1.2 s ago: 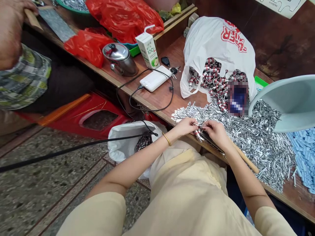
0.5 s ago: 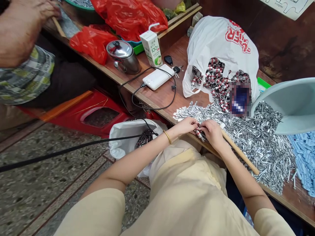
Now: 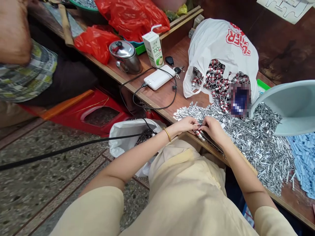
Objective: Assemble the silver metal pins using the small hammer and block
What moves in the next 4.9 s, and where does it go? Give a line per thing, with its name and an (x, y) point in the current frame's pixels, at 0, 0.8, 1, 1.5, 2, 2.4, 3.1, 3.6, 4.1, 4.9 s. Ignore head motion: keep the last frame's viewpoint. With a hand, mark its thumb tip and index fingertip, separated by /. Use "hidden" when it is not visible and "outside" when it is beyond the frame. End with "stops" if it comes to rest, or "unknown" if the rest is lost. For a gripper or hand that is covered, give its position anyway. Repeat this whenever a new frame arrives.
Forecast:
small hammer with wooden handle: (239, 151) (223, 148) (223, 148) (223, 148) (223, 147) (233, 148) (235, 152) stops
small red and silver metal pin assembly: (199, 132) (199, 132) (199, 133) (199, 133) (200, 132) (198, 127) (209, 128) (208, 133) (207, 135) (209, 137)
left hand: (200, 130)/(198, 130) (198, 127)/(198, 131) (197, 128)/(198, 131) (197, 128)/(198, 131) (199, 129)/(201, 132) (200, 125)/(202, 124) (205, 129)/(206, 128) (205, 133)/(206, 132) (206, 134)/(206, 134) (206, 138)/(209, 139)
right hand: (199, 126)/(203, 127) (223, 148)/(217, 136) (222, 149)/(216, 135) (223, 151)/(215, 137) (223, 149)/(216, 135) (227, 146)/(221, 135) (254, 140)/(250, 140) (213, 134)/(208, 133) (213, 135)/(207, 135) (214, 140)/(210, 137)

